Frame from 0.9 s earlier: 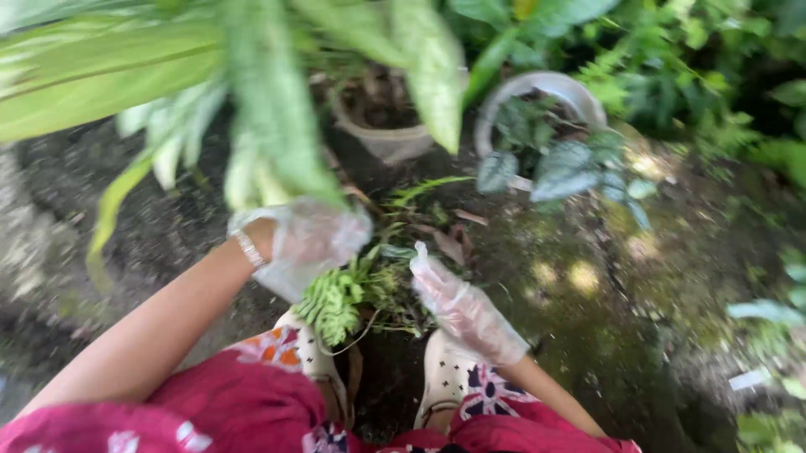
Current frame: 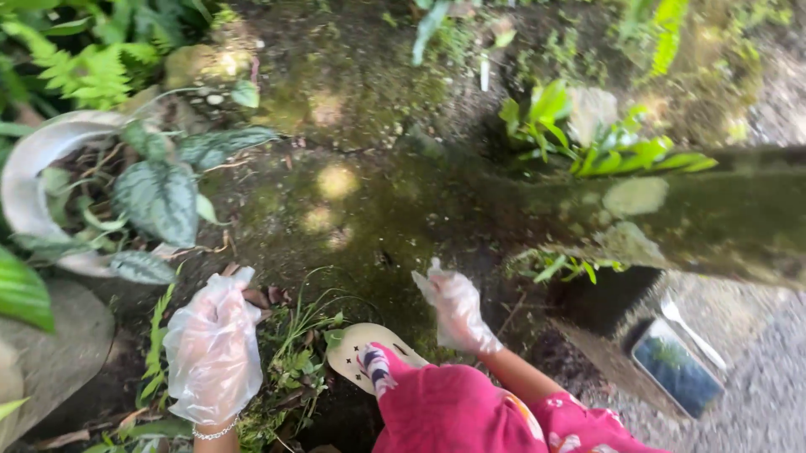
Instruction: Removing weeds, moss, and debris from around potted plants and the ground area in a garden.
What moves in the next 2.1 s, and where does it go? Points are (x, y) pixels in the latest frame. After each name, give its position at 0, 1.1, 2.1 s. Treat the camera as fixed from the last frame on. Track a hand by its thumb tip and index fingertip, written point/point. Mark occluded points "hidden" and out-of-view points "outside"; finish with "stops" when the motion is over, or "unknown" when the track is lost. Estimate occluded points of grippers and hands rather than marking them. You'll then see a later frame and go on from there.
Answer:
left hand: (237, 294)/(244, 277) (300, 238)/(312, 229) (191, 265)/(206, 243)
right hand: (433, 294)/(426, 273) (498, 287)/(487, 283) (557, 261)/(552, 262)

